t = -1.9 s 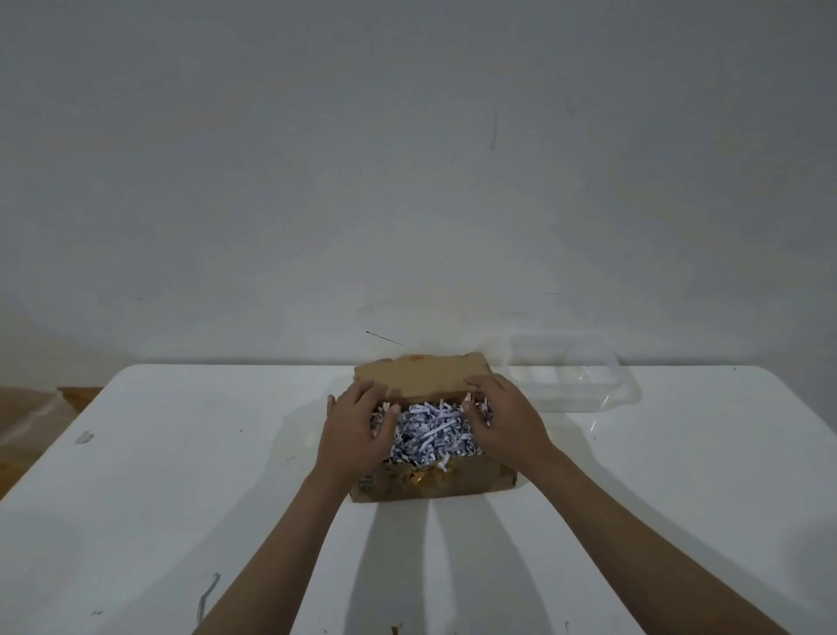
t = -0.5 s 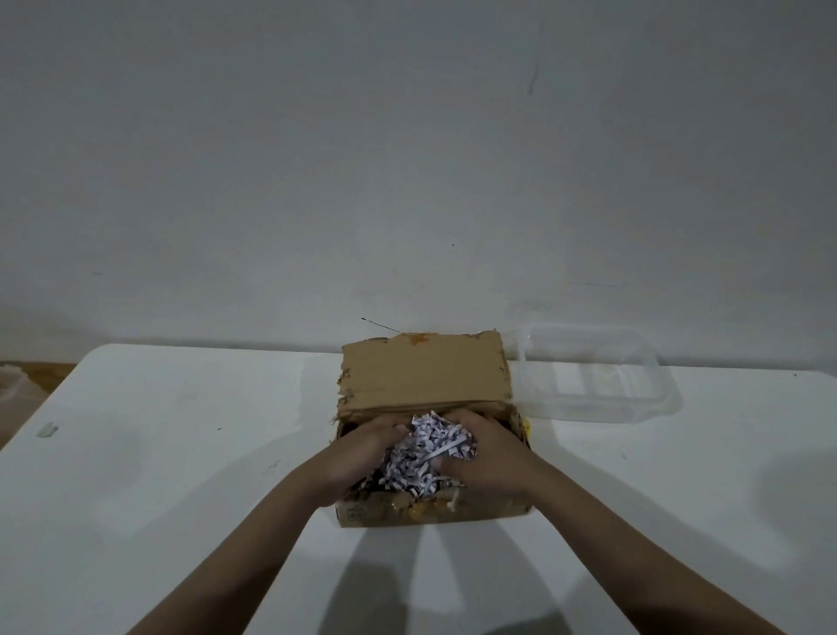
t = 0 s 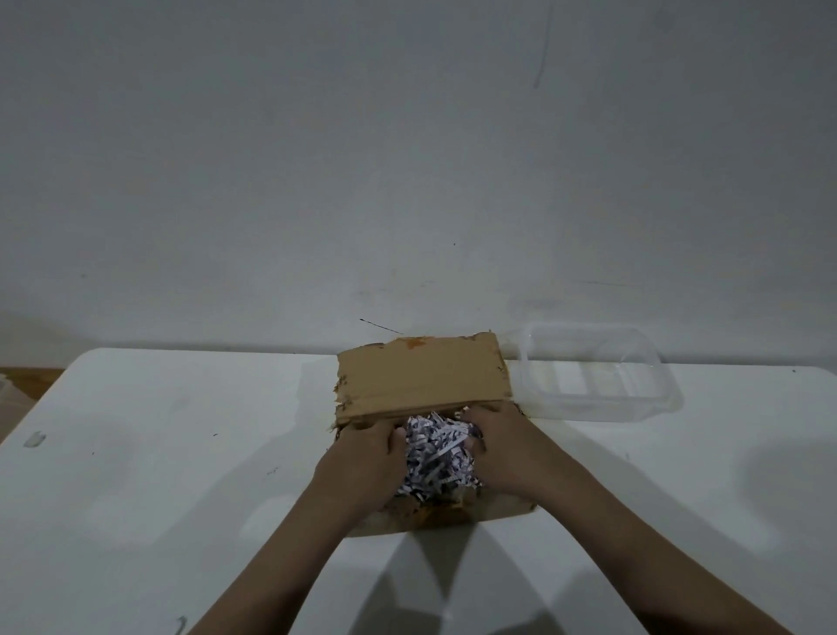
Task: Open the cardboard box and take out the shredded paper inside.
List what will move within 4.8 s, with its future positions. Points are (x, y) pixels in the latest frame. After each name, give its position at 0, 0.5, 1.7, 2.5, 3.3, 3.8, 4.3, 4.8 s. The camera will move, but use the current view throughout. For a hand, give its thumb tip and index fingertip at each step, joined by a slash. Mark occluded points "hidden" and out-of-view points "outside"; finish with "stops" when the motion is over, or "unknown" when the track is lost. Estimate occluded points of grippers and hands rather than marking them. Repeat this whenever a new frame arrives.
bunch of shredded white paper: (437, 457) (431, 460) (431, 459) (440, 422) (761, 494) (739, 540) (745, 530) (719, 529)
left hand: (401, 419)/(401, 426) (423, 420)/(408, 411) (418, 490)/(419, 433) (437, 445)/(423, 372) (744, 512)/(726, 442) (758, 562)/(738, 497) (759, 547)/(745, 482) (722, 568)/(705, 513)
right hand: (465, 435)/(458, 423) (432, 441)/(438, 403) (431, 471)/(426, 426) (448, 431)/(442, 381) (788, 513)/(755, 445) (753, 553)/(742, 488) (759, 552)/(746, 466) (788, 577)/(769, 478)

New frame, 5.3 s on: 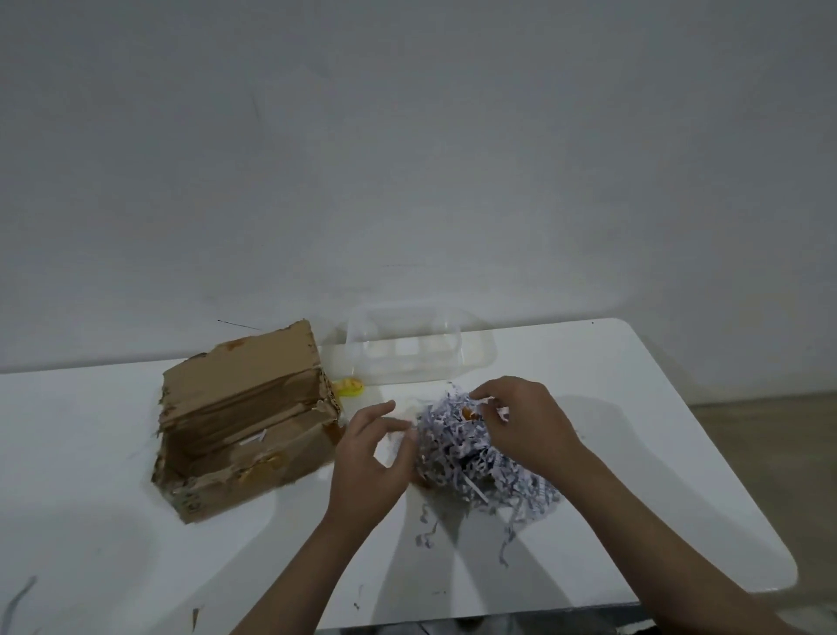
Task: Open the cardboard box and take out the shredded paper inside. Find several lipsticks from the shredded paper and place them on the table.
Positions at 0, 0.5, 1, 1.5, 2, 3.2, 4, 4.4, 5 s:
white paper strip: hidden hidden hidden hidden (307, 427) (253, 437) (259, 443) (313, 392) (447, 398)
left hand: (416, 433)/(413, 433) (209, 429)/(198, 402) (230, 460)/(199, 404) (228, 468)/(191, 407) (229, 465)/(194, 410) (233, 465)/(195, 408) (231, 461)/(191, 407) (227, 466)/(191, 407) (229, 465)/(190, 418)
right hand: (481, 404)/(470, 393) (283, 400)/(268, 391) (309, 411)/(317, 410) (311, 426)/(299, 417) (321, 424)/(313, 428) (252, 447)/(256, 432) (273, 443)/(265, 452) (319, 402)/(312, 397) (446, 404)/(449, 397)

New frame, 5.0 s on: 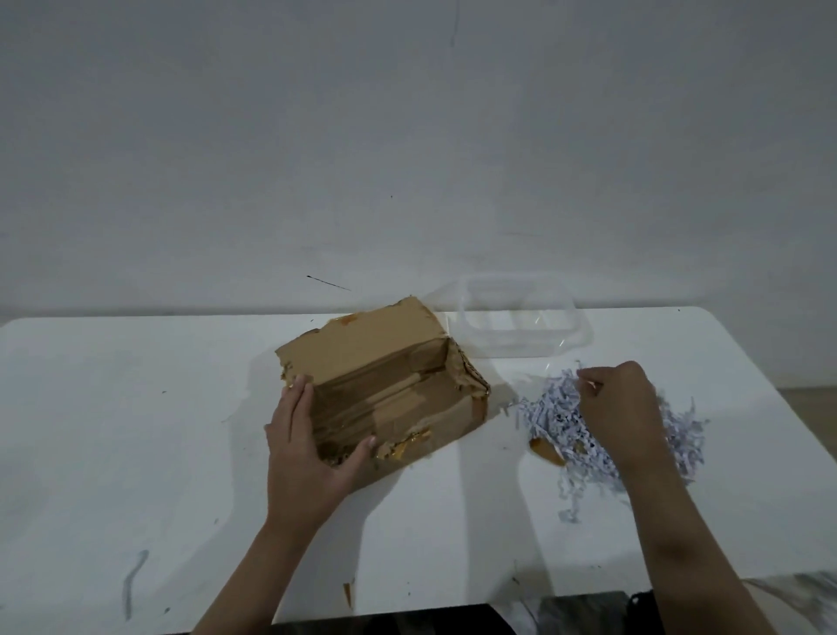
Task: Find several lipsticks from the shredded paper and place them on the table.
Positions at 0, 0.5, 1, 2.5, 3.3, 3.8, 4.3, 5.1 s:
brown cardboard box: (382, 390) (383, 403) (401, 406) (392, 409) (396, 403) (388, 391) (380, 398) (380, 398)
small white paper scrap: hidden hidden (421, 480) (453, 395) hidden hidden hidden hidden
left hand: (371, 437)/(313, 384) (379, 456)/(335, 418) (393, 466)/(343, 418) (410, 485)/(350, 430) (336, 438)/(307, 385) (393, 398)/(375, 363) (613, 431)/(609, 402) (578, 446)/(553, 410)
right hand: (585, 383)/(582, 376) (431, 415)/(424, 387) (454, 435)/(449, 410) (458, 386)/(460, 381) (478, 380)/(473, 375) (518, 391)/(516, 373) (650, 439)/(644, 425) (621, 417)/(613, 406)

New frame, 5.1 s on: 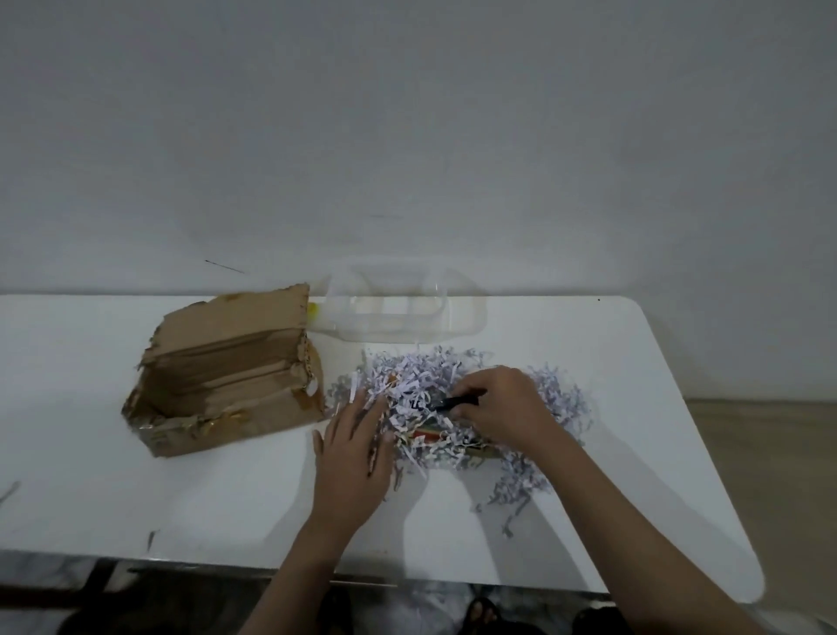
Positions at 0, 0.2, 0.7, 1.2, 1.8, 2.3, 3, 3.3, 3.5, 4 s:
slim black lipstick: (460, 399) (467, 383) (590, 347) stops
lipstick in gold and red carton: (442, 440) (442, 440) (442, 440) (441, 440) (441, 424) (446, 414) (440, 449) (442, 442) (451, 436) (440, 441)
left hand: (387, 430)/(386, 394) (390, 435)/(384, 395) (398, 448)/(392, 410) stops
right hand: (449, 406)/(446, 395) (476, 385)/(472, 369) (600, 357)/(607, 348) (456, 447)/(455, 435) (456, 436)/(463, 404) (468, 416)/(449, 393) (442, 457)/(439, 421) (480, 451)/(471, 440) (504, 437)/(503, 428) (434, 441)/(429, 416)

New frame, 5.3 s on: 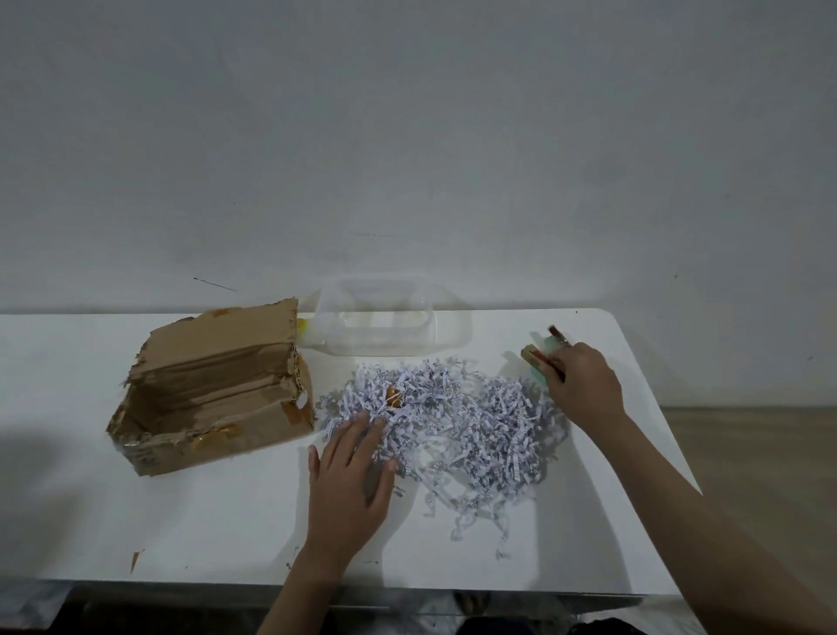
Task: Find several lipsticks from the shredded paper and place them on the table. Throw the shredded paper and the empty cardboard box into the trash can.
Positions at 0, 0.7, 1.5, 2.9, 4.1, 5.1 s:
bunch of shredded white paper: (451, 426) (439, 429) (437, 427) (435, 416) (516, 467) outside
left hand: (391, 460)/(385, 422) (419, 400)/(393, 365) (401, 396)/(380, 369) (407, 375)/(426, 379) (500, 418)/(520, 417) outside
right hand: (537, 357)/(555, 367) (448, 432)/(463, 375) (454, 371)/(446, 359) (426, 440)/(433, 395) (506, 449)/(530, 428) outside

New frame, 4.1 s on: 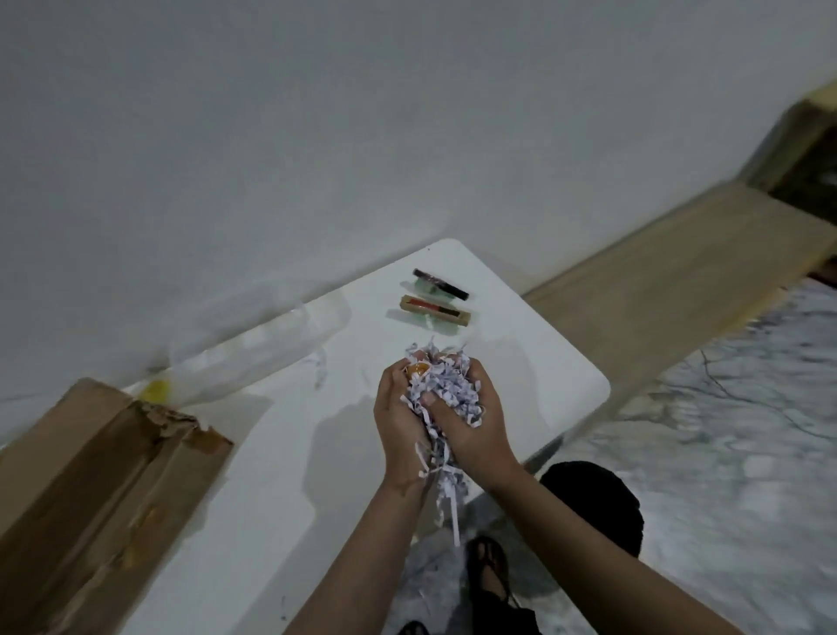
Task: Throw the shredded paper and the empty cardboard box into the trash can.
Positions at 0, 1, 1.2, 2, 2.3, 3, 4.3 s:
bunch of shredded white paper: (441, 395) (621, 510) (608, 512) hidden hidden hidden hidden
left hand: (408, 366)/(424, 356) (606, 489)/(606, 501) (602, 480)/(599, 491) (596, 470)/(602, 462) (404, 512)/(388, 491) (243, 549)/(214, 513) (241, 561)/(214, 531)
right hand: (426, 387)/(436, 360) (626, 492)/(632, 497) (617, 495)/(625, 495) (662, 469)/(660, 450) (473, 482)/(473, 446) (283, 444)/(307, 368) (308, 417)/(318, 400)

